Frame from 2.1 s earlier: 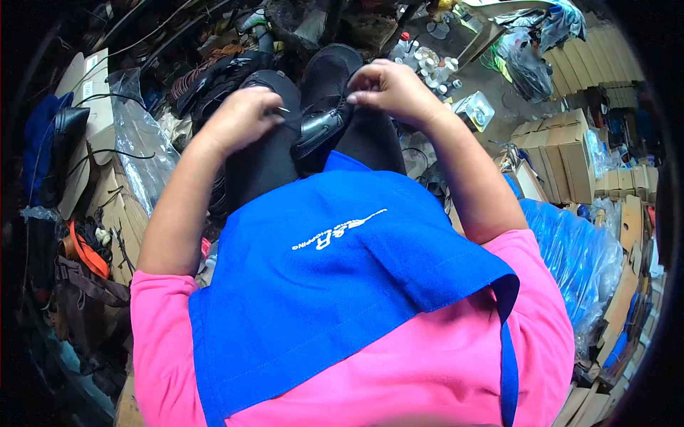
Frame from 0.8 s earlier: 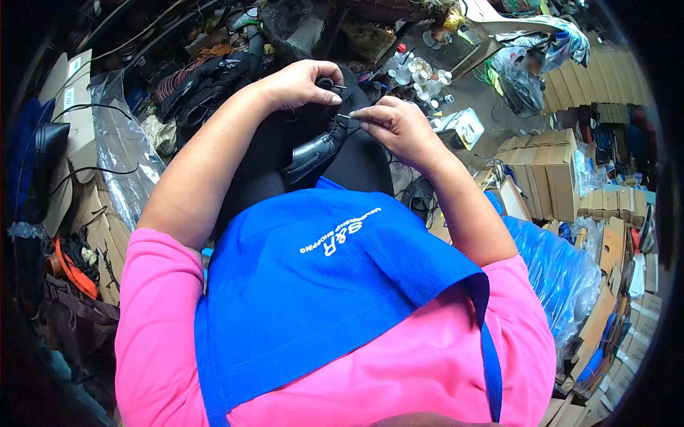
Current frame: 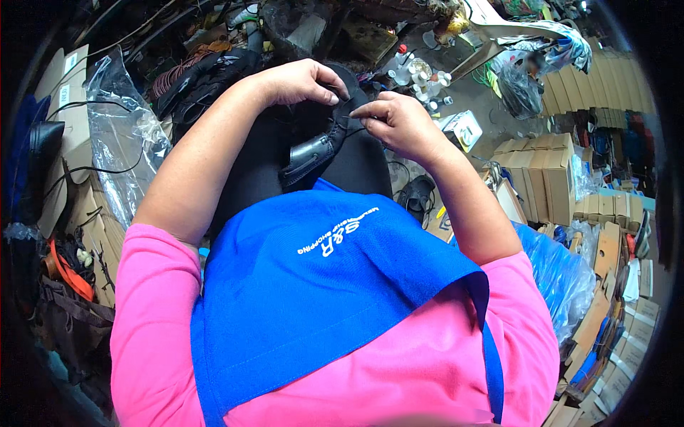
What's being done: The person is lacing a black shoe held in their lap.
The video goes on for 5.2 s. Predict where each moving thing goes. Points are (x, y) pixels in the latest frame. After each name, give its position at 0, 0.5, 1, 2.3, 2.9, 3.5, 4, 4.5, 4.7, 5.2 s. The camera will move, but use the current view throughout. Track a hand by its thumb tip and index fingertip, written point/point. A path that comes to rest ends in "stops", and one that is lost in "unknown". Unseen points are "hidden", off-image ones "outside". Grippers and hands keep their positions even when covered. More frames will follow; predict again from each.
thin black lace: (352, 129) (350, 127) (350, 124) (303, 111) (309, 112) (329, 118) (334, 120) stops
left hand: (334, 105)/(346, 98) (336, 105)/(343, 100) (338, 106)/(346, 100) (242, 144)/(257, 132) (279, 131)/(286, 121) (300, 131)/(310, 124) (300, 117)/(313, 110) (306, 120)/(317, 114) stops
right hand: (367, 124)/(357, 116) (364, 126)/(358, 117) (361, 124)/(353, 115) (360, 145)/(345, 125) (359, 144)/(344, 122) (365, 140)/(345, 124) (363, 124)/(345, 117) (360, 123)/(343, 118) (358, 125)/(341, 117) (353, 128)/(342, 112)

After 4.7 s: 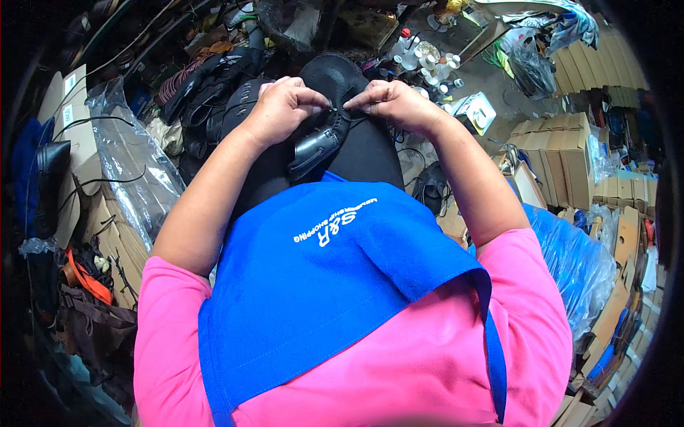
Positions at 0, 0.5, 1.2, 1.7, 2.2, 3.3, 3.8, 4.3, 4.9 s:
thin black lace: (338, 111) (337, 108) (338, 108) (359, 102) (327, 109) (332, 111) (316, 108) (335, 107) (344, 107)
left hand: (312, 111)/(322, 103) (313, 115)/(319, 104) (308, 115)/(305, 107) (317, 111)/(316, 104) (251, 122)/(253, 117) unknown
right hand: (363, 114)/(345, 107) (357, 117)/(345, 102) (358, 112)/(361, 107) (389, 74)/(394, 68) (387, 108)/(382, 105) (510, 177)/(513, 171) (372, 117)/(382, 126) (402, 101)/(390, 85) (355, 110)/(351, 104)

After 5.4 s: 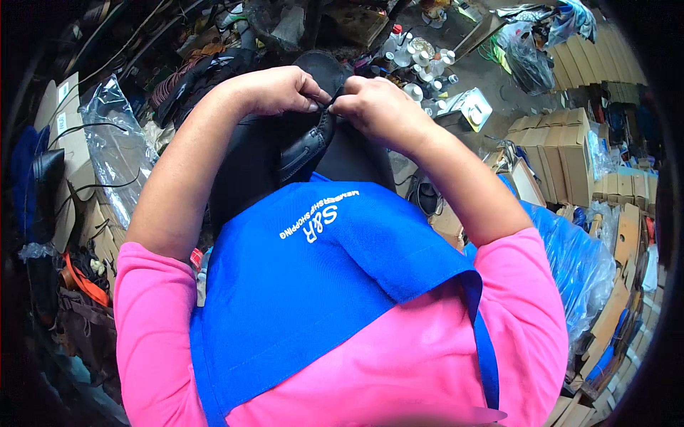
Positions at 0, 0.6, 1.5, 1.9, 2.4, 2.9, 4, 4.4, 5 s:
thin black lace: (328, 109) (332, 105) (315, 104) (326, 102) (326, 102) (346, 129) (342, 121) stops
left hand: (309, 114)/(323, 104) (288, 119)/(289, 77) (190, 64)/(201, 86) (307, 160)/(295, 128) (303, 154)/(303, 128) (338, 103)/(334, 84) (323, 107)/(335, 98) (315, 115)/(334, 97) (316, 115)/(334, 97)
right hand: (351, 114)/(342, 112) (338, 98)/(343, 98) (413, 96)/(403, 100) (320, 84)/(325, 55) (328, 92)/(352, 84) (359, 143)/(383, 144) (354, 122)/(344, 112) (361, 118)/(346, 111) (355, 114)/(337, 111)

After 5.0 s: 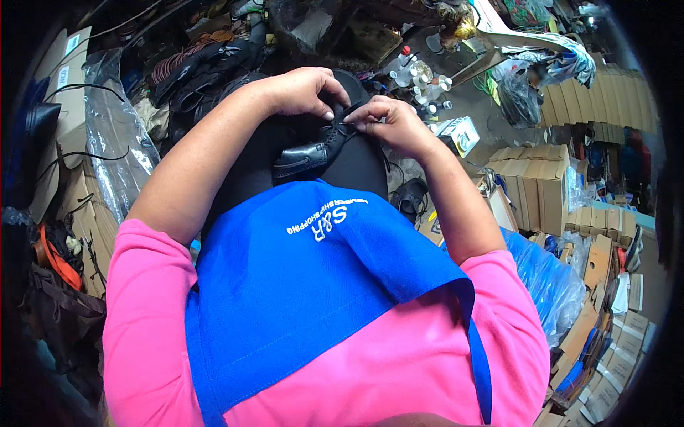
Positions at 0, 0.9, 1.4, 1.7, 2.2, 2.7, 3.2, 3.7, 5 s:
thin black lace: (345, 128) (356, 129) (309, 116) (318, 118) (337, 123) (338, 124) (339, 121) (337, 118) (341, 114)
left hand: (327, 120)/(346, 106) (333, 120)/(353, 106) (233, 90)/(229, 80) (270, 130)/(293, 112) (304, 124)/(319, 116) (312, 121)/(324, 112) (319, 128)/(324, 118) (306, 122)/(308, 114) (319, 124)/(319, 117)
right hand: (363, 126)/(347, 120) (370, 128)/(357, 122) (365, 136)/(353, 123) (359, 150)/(346, 130) (366, 130)/(348, 122) (362, 128)/(347, 120) (354, 133)/(347, 117) (367, 124)/(370, 124) (367, 126)/(362, 120)

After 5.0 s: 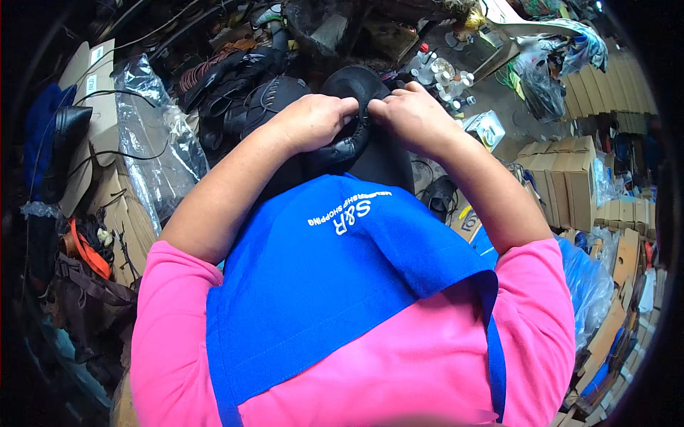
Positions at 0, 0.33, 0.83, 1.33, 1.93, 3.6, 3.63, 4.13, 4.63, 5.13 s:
thin black lace: (363, 111) (338, 114) (343, 119) (359, 121) (342, 116) (360, 118) (358, 118) (361, 119) (345, 120) (354, 114)
left hand: (342, 121)/(343, 115) (236, 120)/(239, 112) (314, 142)/(311, 134) (43, 137)/(39, 133) (207, 116)/(204, 126) (343, 119)/(356, 100) (345, 116)/(357, 93) (317, 124)/(322, 105) (272, 139)/(265, 135) (234, 39)/(229, 68)
right hand: (388, 120)/(384, 115) (446, 127)/(441, 120) (383, 122)/(379, 120) (520, 190)/(522, 179) (438, 135)/(446, 135) (376, 121)/(371, 120) (376, 120)/(371, 120) (380, 122)/(374, 114) (380, 124)/(385, 119) (436, 84)/(430, 110)

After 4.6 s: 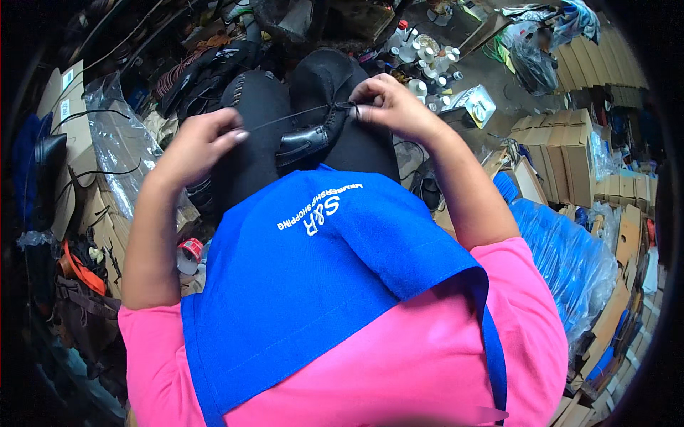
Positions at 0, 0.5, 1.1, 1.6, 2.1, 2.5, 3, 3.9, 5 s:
thin black lace: (315, 109) (320, 102) (347, 102) (351, 108) (347, 109) (351, 113) (338, 104) (346, 98) (333, 100)
left hand: (240, 139)/(234, 135) (189, 43)/(187, 74) (311, 76)/(307, 51) (338, 90)/(336, 61) (341, 90)/(342, 66) (325, 83)/(332, 67) (327, 87)/(338, 76) (328, 95)/(344, 75) (299, 106)/(309, 95)
right hand: (353, 109)/(359, 102) (411, 59)/(405, 88) (378, 96)/(379, 81) (365, 121)/(381, 115) (358, 119)/(371, 117) (377, 102)/(374, 98) (379, 102)/(359, 92) (360, 96)/(349, 91) (364, 100)/(343, 92)

